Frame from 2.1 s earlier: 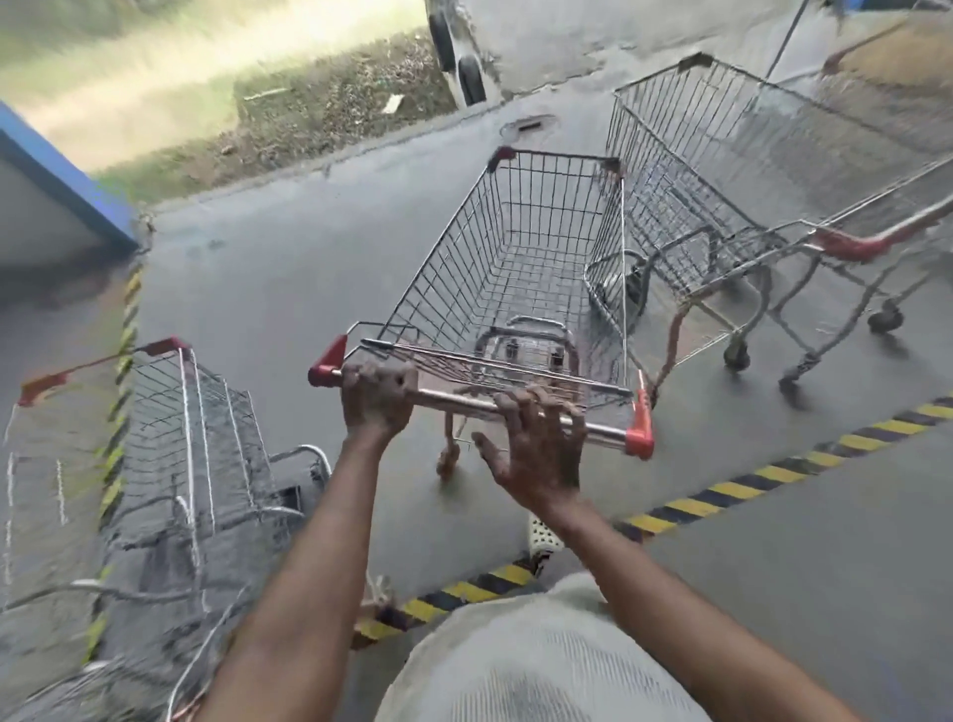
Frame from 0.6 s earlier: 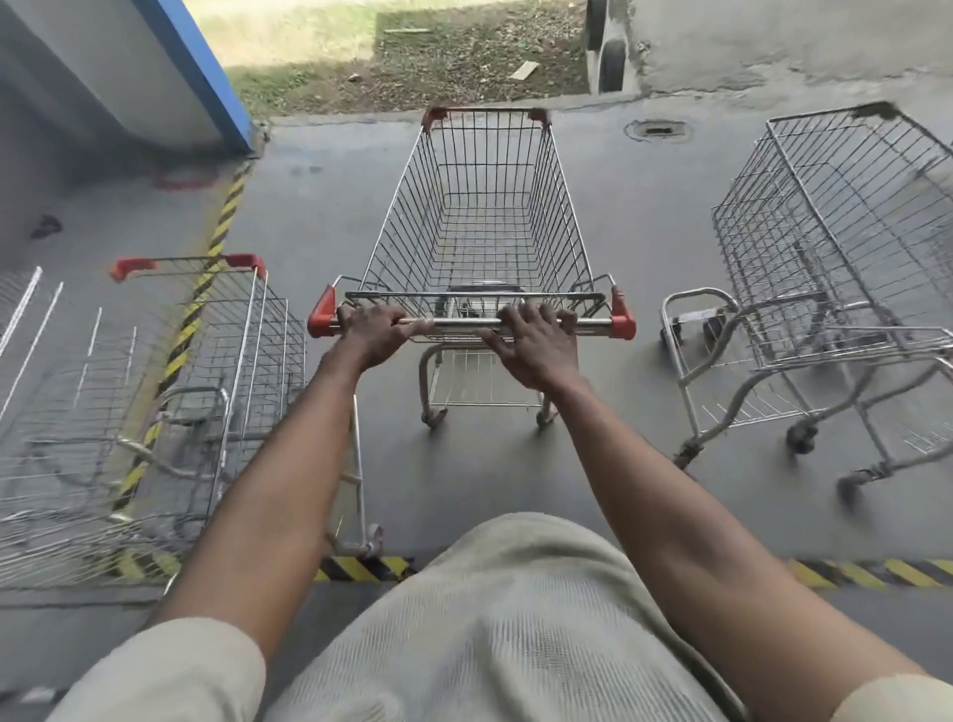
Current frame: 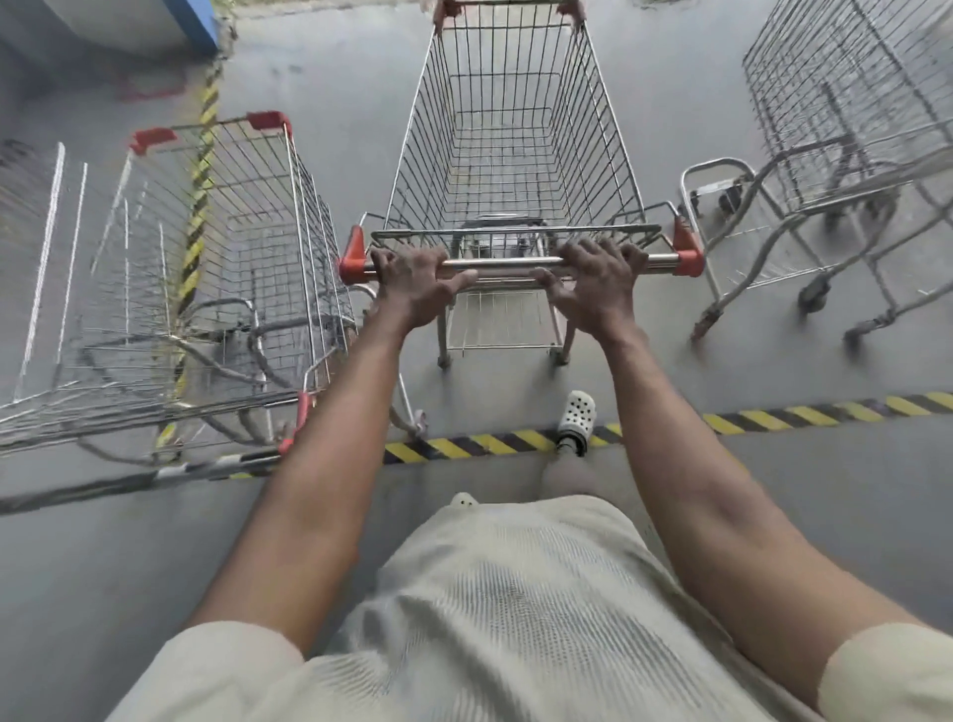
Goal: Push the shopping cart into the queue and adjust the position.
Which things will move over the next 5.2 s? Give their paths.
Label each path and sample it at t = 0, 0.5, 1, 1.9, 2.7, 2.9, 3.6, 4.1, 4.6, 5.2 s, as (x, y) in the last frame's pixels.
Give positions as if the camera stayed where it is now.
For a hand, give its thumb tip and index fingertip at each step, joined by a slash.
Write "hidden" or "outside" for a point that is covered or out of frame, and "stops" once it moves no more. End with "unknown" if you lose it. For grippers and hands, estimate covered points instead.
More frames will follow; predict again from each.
wire shopping cart with chrome handle and red corners: (509, 171) (510, 216) (506, 246) (493, 264) (491, 270) (488, 270) (488, 267) (479, 263) stops
left hand: (474, 269)/(444, 283) (477, 352)/(445, 360) (474, 416)/(439, 407) (298, 432)/(312, 390) (294, 444)/(310, 397) (290, 447)/(312, 394) (305, 438)/(313, 393) (305, 434)/(316, 388) (300, 441)/(316, 394) (297, 439)/(314, 390)
right hand: (537, 271)/(558, 268) (551, 353)/(568, 345) (552, 414)/(569, 399) (522, 416)/(568, 431) (519, 420)/(560, 440) (517, 419)/(558, 440) (618, 388)/(691, 371) (622, 377)/(658, 374) (621, 377)/(653, 379) (622, 383)/(655, 386)

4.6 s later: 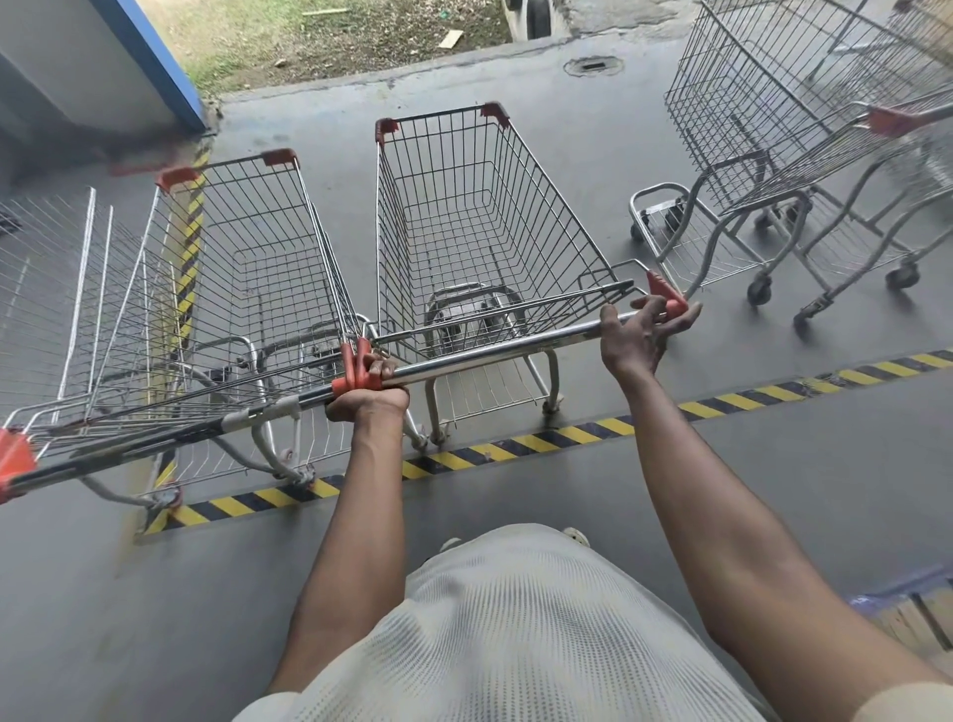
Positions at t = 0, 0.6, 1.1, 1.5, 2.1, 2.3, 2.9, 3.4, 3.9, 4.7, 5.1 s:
wire shopping cart with chrome handle and red corners: (474, 259) (475, 258) (477, 258) (476, 257) (488, 246) stops
wire shopping cart with worn black and silver handle: (238, 313) (238, 313) (238, 313) (238, 313) (238, 313) (238, 313) (216, 323) (208, 321) (171, 327) (107, 337) (107, 337)
wire shopping cart with dark handle and orange-red corners: (37, 313) (37, 313) (37, 313) (37, 313) (37, 313) (37, 313) (37, 313) (37, 313) outside outside outside
left hand: (343, 387)/(355, 344) (340, 388)/(352, 343) (405, 405)/(432, 386) (511, 393)/(526, 388) (279, 412)/(292, 412) (86, 440)/(96, 443) outside/(1, 437) (26, 440)/(11, 427) outside outside outside
right hand: (608, 307)/(634, 309) (610, 310)/(636, 313) (648, 316)/(697, 304) (640, 321)/(679, 299) (362, 408)/(373, 376) (200, 432)/(211, 405) (155, 409)/(180, 449) (155, 407)/(181, 446) outside outside outside

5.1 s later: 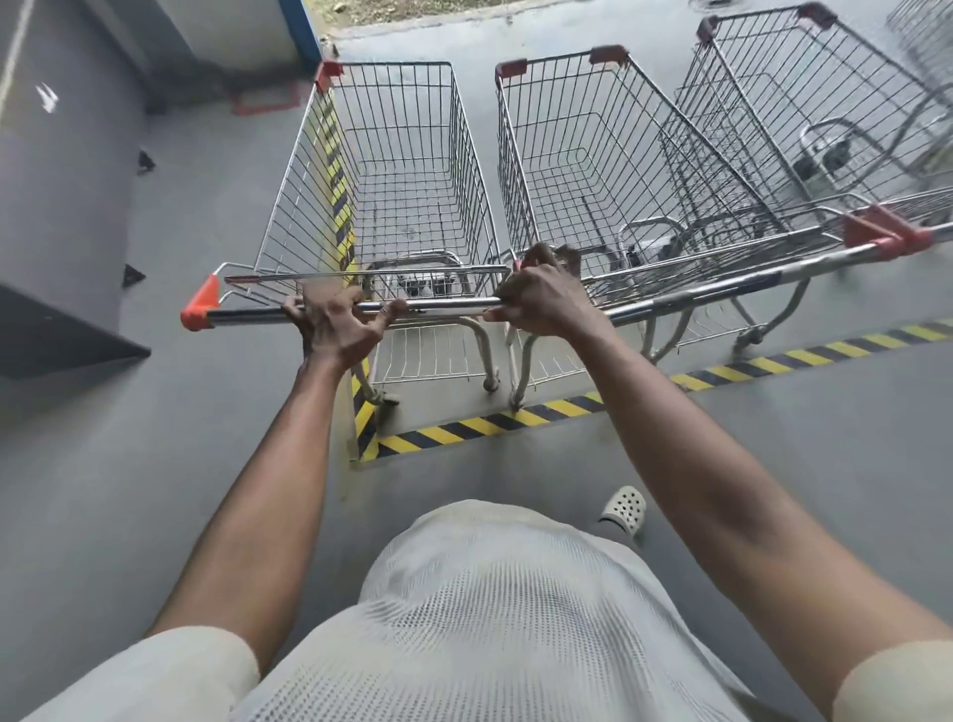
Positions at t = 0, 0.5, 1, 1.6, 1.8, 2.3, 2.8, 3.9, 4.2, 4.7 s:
wire shopping cart with worn black and silver handle: (610, 201) (610, 201) (610, 201) (610, 201) (610, 201) (621, 196) (626, 194) (607, 137) (591, 99) (585, 73)
wire shopping cart with dark handle and orange-red corners: (387, 208) (382, 222) (381, 230) (378, 237) (379, 238) (372, 242) (370, 237) (363, 242) stops
left hand: (400, 301)/(366, 315) (410, 323)/(373, 338) (419, 336)/(376, 352) (422, 344)/(384, 356) (416, 333)/(387, 347) (538, 341)/(517, 323) (526, 334)/(516, 323) (613, 236)/(610, 230) (589, 199)/(578, 180) (577, 178)/(570, 165)
right hand: (485, 311)/(514, 316) (496, 327)/(503, 315) (505, 336)/(512, 317) (506, 344)/(513, 330) (542, 283)/(540, 276) (684, 295)/(687, 284) (688, 290)/(678, 289) (703, 190)/(714, 183) (643, 150)/(639, 181) (600, 146)/(619, 165)

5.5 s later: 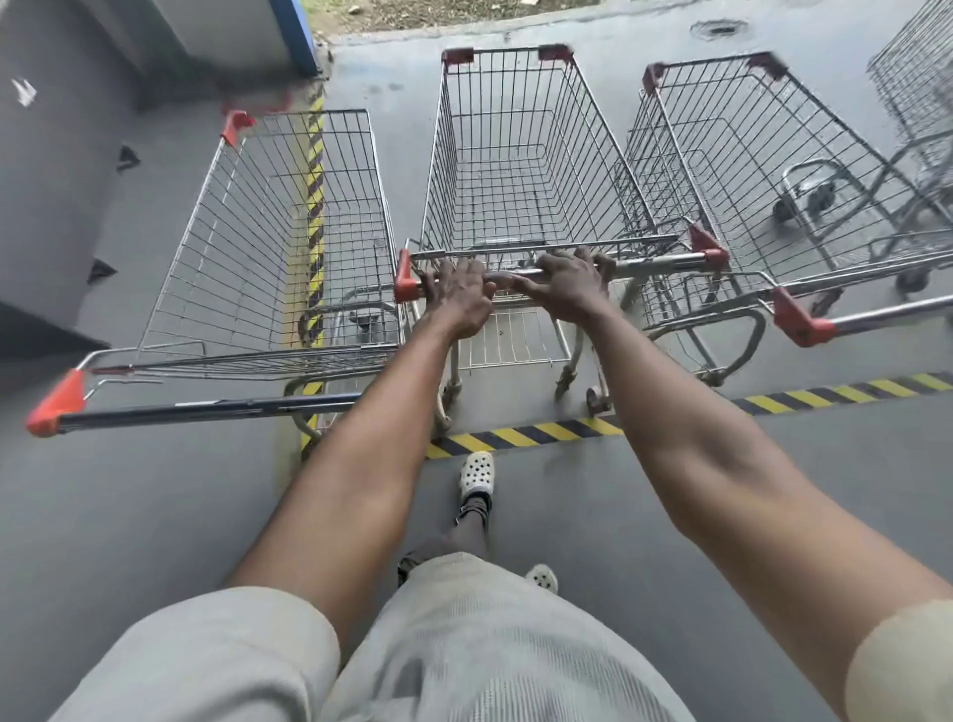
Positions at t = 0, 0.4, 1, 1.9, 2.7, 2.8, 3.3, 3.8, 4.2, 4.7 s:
wire shopping cart with worn black and silver handle: (524, 186) (524, 143) (527, 145) (562, 207) (568, 203) (568, 203) (566, 165) (536, 84) (535, 80) (543, 160)
left hand: (482, 296)/(482, 272) (498, 259)/(502, 243) (505, 255)/(504, 245) (431, 319)/(416, 314) (481, 335)/(459, 325) (509, 328)/(489, 318) (524, 274)/(520, 251) (506, 191)/(506, 189) (513, 183)/(504, 188) (513, 258)/(501, 267)
right hand: (506, 276)/(536, 285) (527, 237)/(550, 233) (528, 230)/(555, 252) (568, 291)/(596, 281) (568, 294)/(595, 279) (570, 291)/(596, 283) (558, 259)/(581, 271) (536, 181)/(556, 189) (532, 176)/(555, 193) (538, 250)/(559, 262)

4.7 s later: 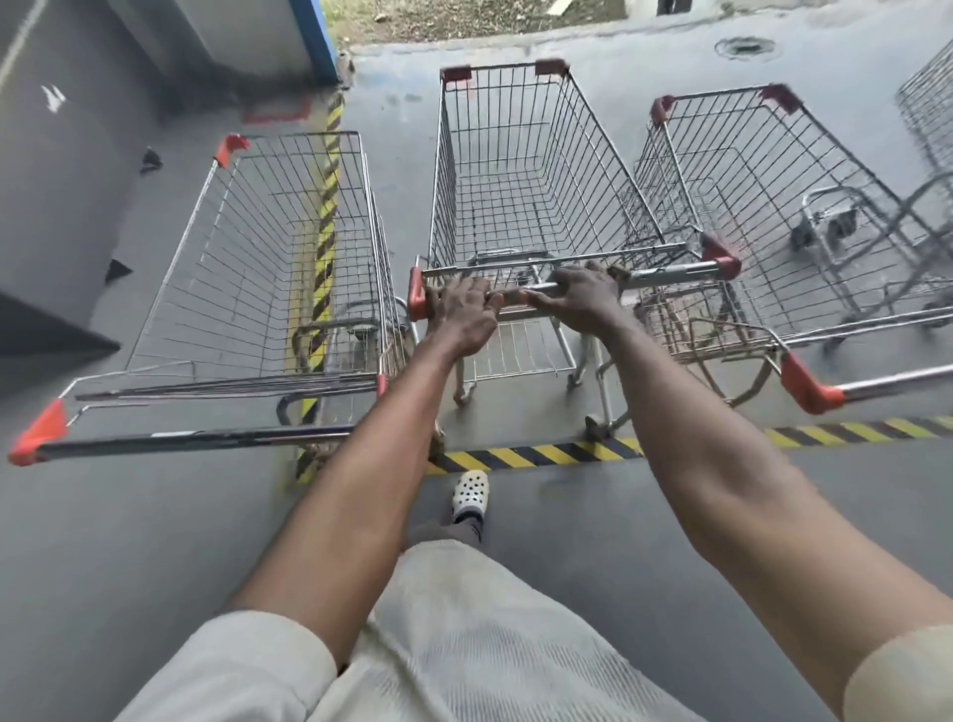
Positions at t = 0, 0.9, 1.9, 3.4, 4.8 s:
wire shopping cart with worn black and silver handle: (529, 201) (531, 247) (531, 263) (527, 269) (507, 260)
left hand: (497, 296)/(486, 302) (493, 377)/(490, 379) (369, 431)/(381, 379) (366, 465)/(396, 416) (746, 410)/(756, 387)
right hand: (519, 292)/(546, 300) (524, 374)/(553, 375) (522, 407)/(553, 393) (536, 418)/(566, 383) (806, 433)/(826, 404)

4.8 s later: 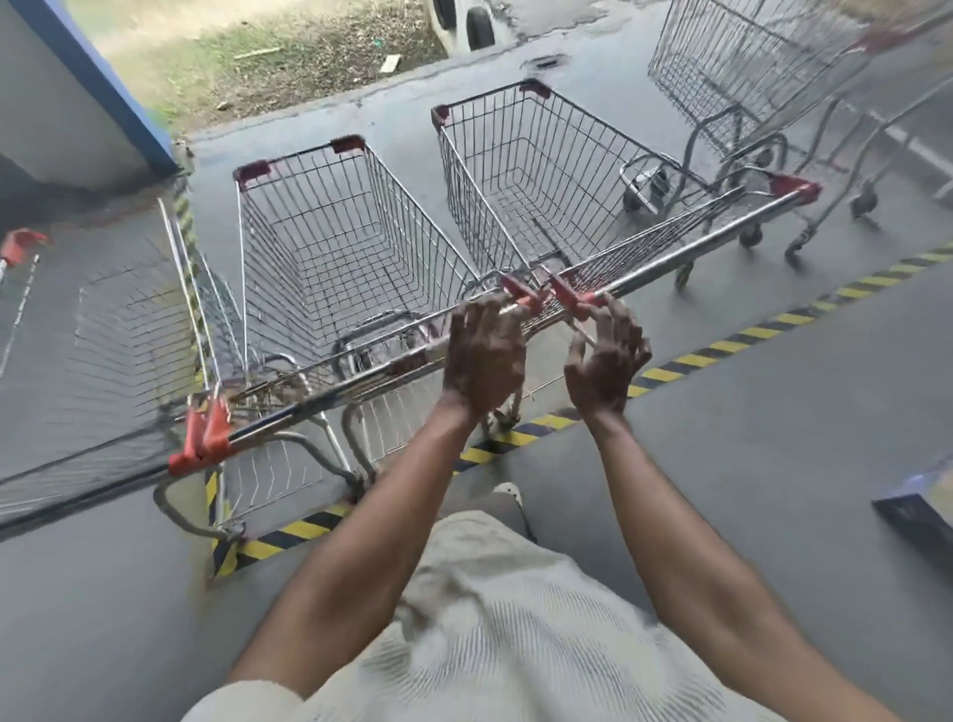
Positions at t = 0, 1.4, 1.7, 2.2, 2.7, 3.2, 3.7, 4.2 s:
wire shopping cart with chrome handle and red corners: (573, 201) (536, 85) (523, 48) (522, 52) (559, 92) (585, 137) (610, 170) (605, 179)
left hand: (512, 337)/(514, 315) (559, 125)/(520, 154) (529, 93)/(503, 99) (525, 92)/(497, 105) (582, 138)/(542, 145) (623, 192)/(581, 200) (643, 235)/(601, 242) (629, 253)/(596, 268)
right hand: (580, 343)/(586, 314) (590, 116)/(593, 122) (570, 72)/(572, 74) (565, 85)/(563, 91) (621, 133)/(614, 132) (666, 174)/(650, 171) (689, 217)/(681, 220) (691, 225)/(682, 226)

